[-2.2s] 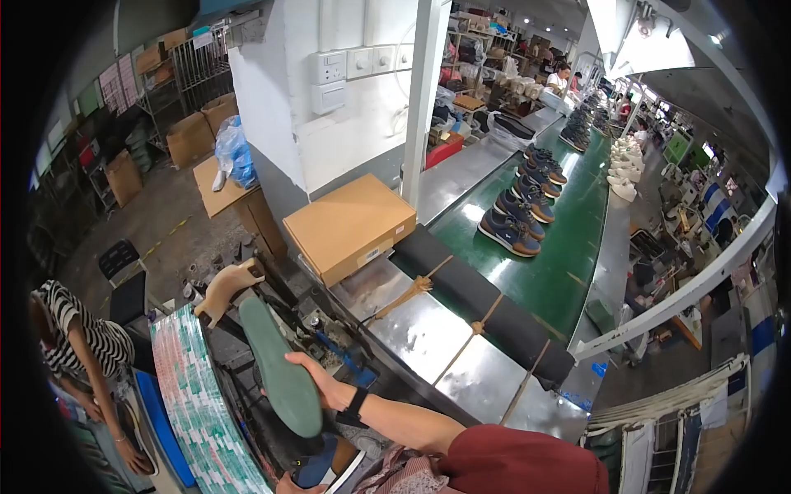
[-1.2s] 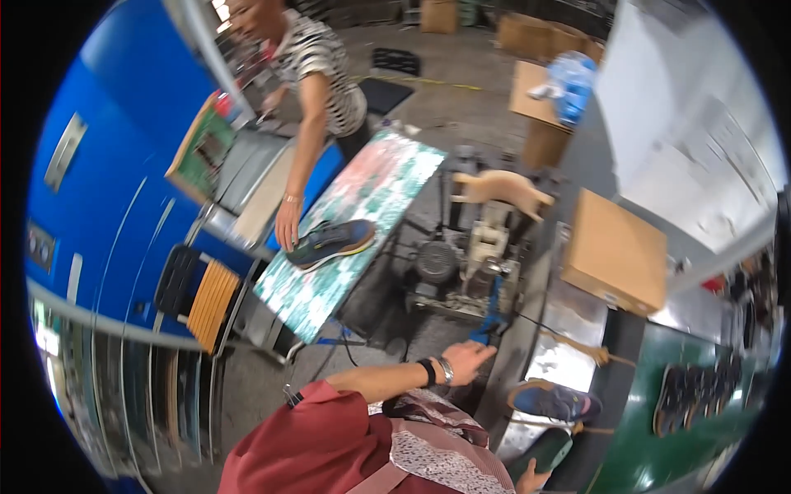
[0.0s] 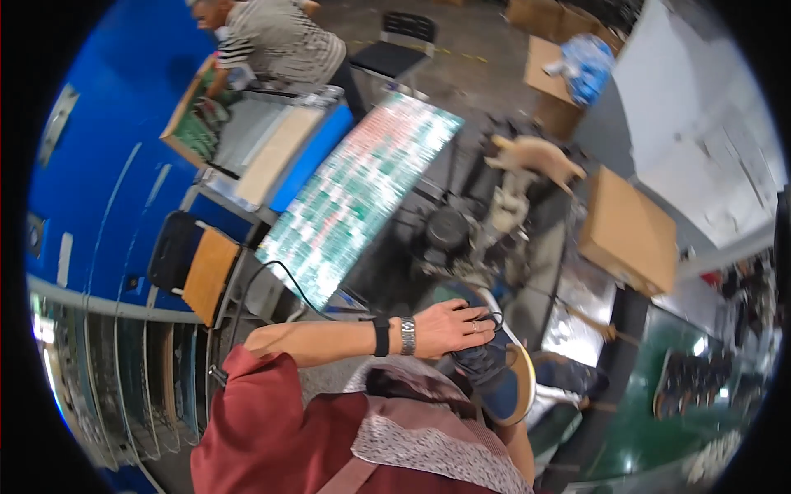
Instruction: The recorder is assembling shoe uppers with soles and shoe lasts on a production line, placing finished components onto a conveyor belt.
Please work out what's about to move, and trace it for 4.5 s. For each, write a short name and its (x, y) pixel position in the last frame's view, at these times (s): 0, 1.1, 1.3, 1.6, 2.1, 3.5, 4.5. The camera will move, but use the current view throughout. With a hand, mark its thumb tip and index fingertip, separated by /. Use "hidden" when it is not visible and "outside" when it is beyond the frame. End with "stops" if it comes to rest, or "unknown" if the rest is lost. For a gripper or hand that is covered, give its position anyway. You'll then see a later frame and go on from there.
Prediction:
navy and brown sneaker: (492, 354) (520, 250) (551, 279) (561, 306) (570, 283) (551, 297) (424, 350)
green shoe last: (442, 296) hidden hidden hidden hidden hidden (568, 305)
left hand: (455, 346)/(488, 332) (516, 297)/(508, 234) (510, 297)/(508, 244) (480, 294)/(487, 255) (493, 263)/(506, 265) unknown
right hand: (521, 339)/(490, 330) (518, 233)/(574, 202) (509, 244)/(571, 205) (503, 246)/(564, 208) (500, 220)/(551, 194) (503, 265)/(565, 232) (519, 322)/(563, 289)

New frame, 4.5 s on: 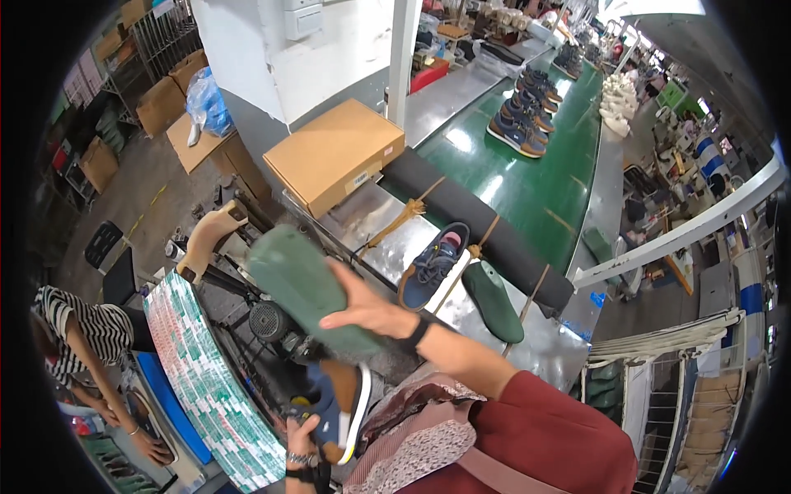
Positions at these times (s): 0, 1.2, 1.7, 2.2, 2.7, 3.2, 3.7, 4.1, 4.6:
navy and brown sneaker: (434, 266) (432, 249) (462, 183) (497, 151) stops
green shoe last: (493, 300) (493, 300) (493, 300) (493, 300) (510, 321) (568, 462) outside hidden hidden
navy and brown sneaker: (334, 408) (444, 282) (483, 207) (486, 172) stops
green shoe last: (307, 287) (485, 295) (489, 322) (494, 331) (483, 348) (519, 460) outside hidden hidden
left hand: (318, 420)/(310, 404) (438, 283)/(423, 255) (472, 201)/(462, 195) (492, 244)/(492, 227) (462, 326)/(462, 319) (518, 446)/(536, 427) (556, 489)/(578, 475) outside/(561, 490) (470, 482)/(467, 469)
right hand: (324, 325)/(323, 262) (470, 294)/(495, 269) (470, 319)/(474, 288) (462, 324)/(477, 300) (480, 340)/(476, 355) (520, 464)/(512, 459) outside (562, 491)/(561, 489) (555, 481)/(557, 486)

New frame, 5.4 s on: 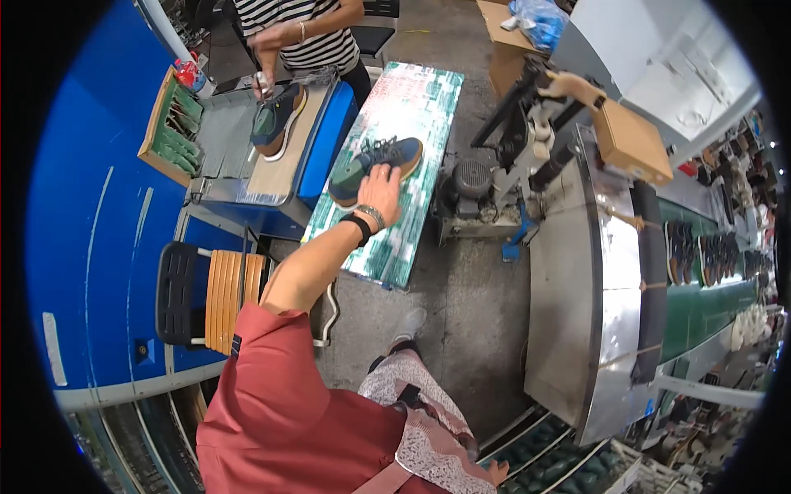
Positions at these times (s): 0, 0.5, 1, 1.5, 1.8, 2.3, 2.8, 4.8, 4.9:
navy and brown sneaker: (381, 167) (398, 158) (615, 241) (612, 161) (609, 145) (608, 164) (605, 170) (627, 252) (627, 252)
green shoe last: (346, 182) (442, 188) (556, 205) (580, 132) hidden hidden hidden (628, 313) (629, 312)
left hand: (398, 205)/(398, 173) (367, 189)/(353, 163) (560, 254)/(594, 238) (574, 199)/(585, 152) (576, 192)/(572, 147) (547, 171)/(555, 183) (549, 167)/(558, 171) (439, 190)/(440, 169) (414, 185)/(413, 163)
right hand: (493, 461)/(507, 462) (488, 432)/(491, 436) (594, 241)/(569, 235) (603, 166)/(617, 140) (584, 148)/(602, 118) (581, 166)/(605, 131) (588, 172)/(622, 141) (623, 315)/(638, 322) (624, 315)/(638, 323)

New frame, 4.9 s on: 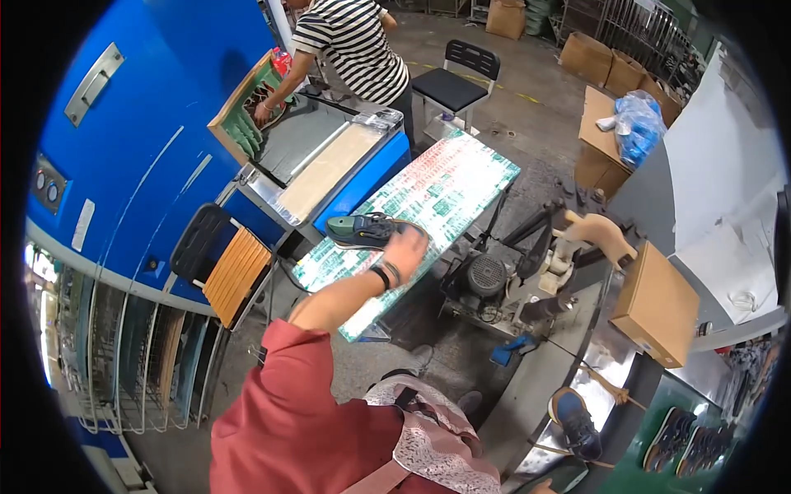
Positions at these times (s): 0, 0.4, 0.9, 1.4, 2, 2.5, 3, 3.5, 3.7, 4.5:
green shoe last: (559, 475) (554, 480) (541, 486) stops
navy and brown sneaker: (381, 233) (394, 235) (494, 395) (563, 394) (575, 328) (574, 343) (572, 349) (490, 347) (456, 349) (546, 440)
green shoe last: (344, 227) (342, 227) (425, 270) (565, 340) hidden hidden hidden (572, 284) (549, 293) outside
left hand: (411, 264)/(420, 244) (379, 249)/(381, 221) (448, 389)/(476, 366) (537, 387)/(572, 367) (547, 354)/(551, 295) (534, 330)/(544, 344) (546, 312)/(565, 318) (484, 342)/(506, 330) (449, 319)/(466, 334) (543, 441)/(561, 425)
right hand: (553, 475)/(564, 489) (512, 485)/(533, 491) (517, 427)/(500, 420) (582, 384)/(609, 360) (565, 303)/(612, 271) (553, 333)/(609, 302) (547, 343)/(609, 316) (570, 343)/(554, 330) (544, 305)/(541, 288) outside

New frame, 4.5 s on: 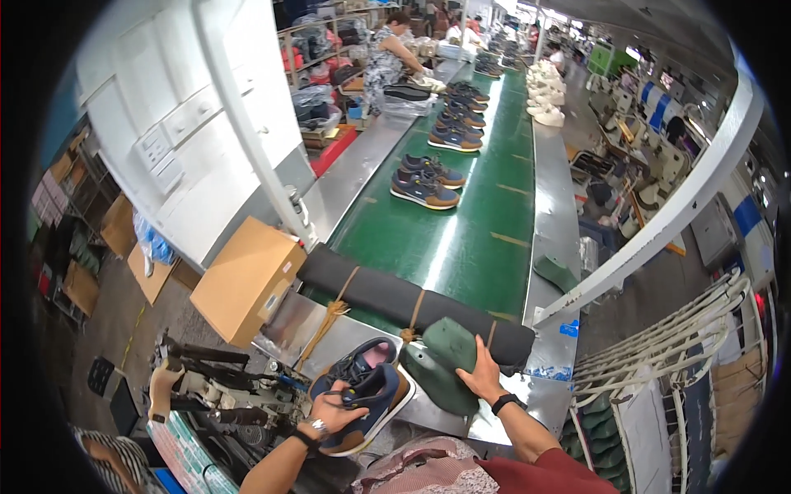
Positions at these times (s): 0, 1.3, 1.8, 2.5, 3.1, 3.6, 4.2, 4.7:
navy and brown sneaker: (358, 362) (402, 226) (415, 207) stops
green shoe last: (435, 380) (435, 380) (445, 380) outside outside outside hidden hidden
navy and brown sneaker: (365, 408) (404, 260) (419, 233) stops
green shoe last: (455, 347) (441, 396) (441, 408) outside outside hidden hidden hidden
left hand: (364, 413)/(349, 394) (402, 242)/(388, 232) (431, 382)/(427, 376) outside/(502, 474) outside outside outside/(586, 491) outside
right hand: (457, 371)/(478, 337) (420, 398)/(418, 369) (427, 417)/(435, 423) outside outside outside outside outside

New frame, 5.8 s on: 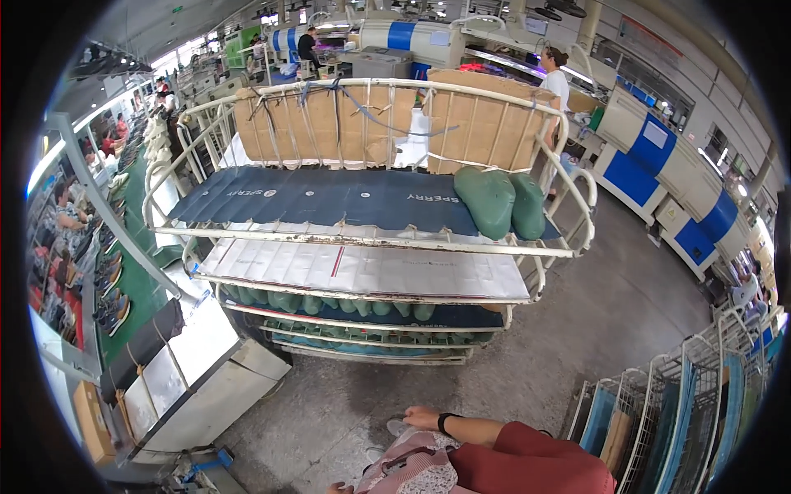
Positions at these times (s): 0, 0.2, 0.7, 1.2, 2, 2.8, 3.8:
left hand: (354, 484)/(342, 479) (352, 485)/(349, 482) outside outside unknown
right hand: (405, 423)/(409, 421) (403, 420)/(408, 419) (409, 423)/(415, 419) (349, 432)/(349, 426) (322, 416)/(323, 404) (139, 454)/(147, 464) unknown

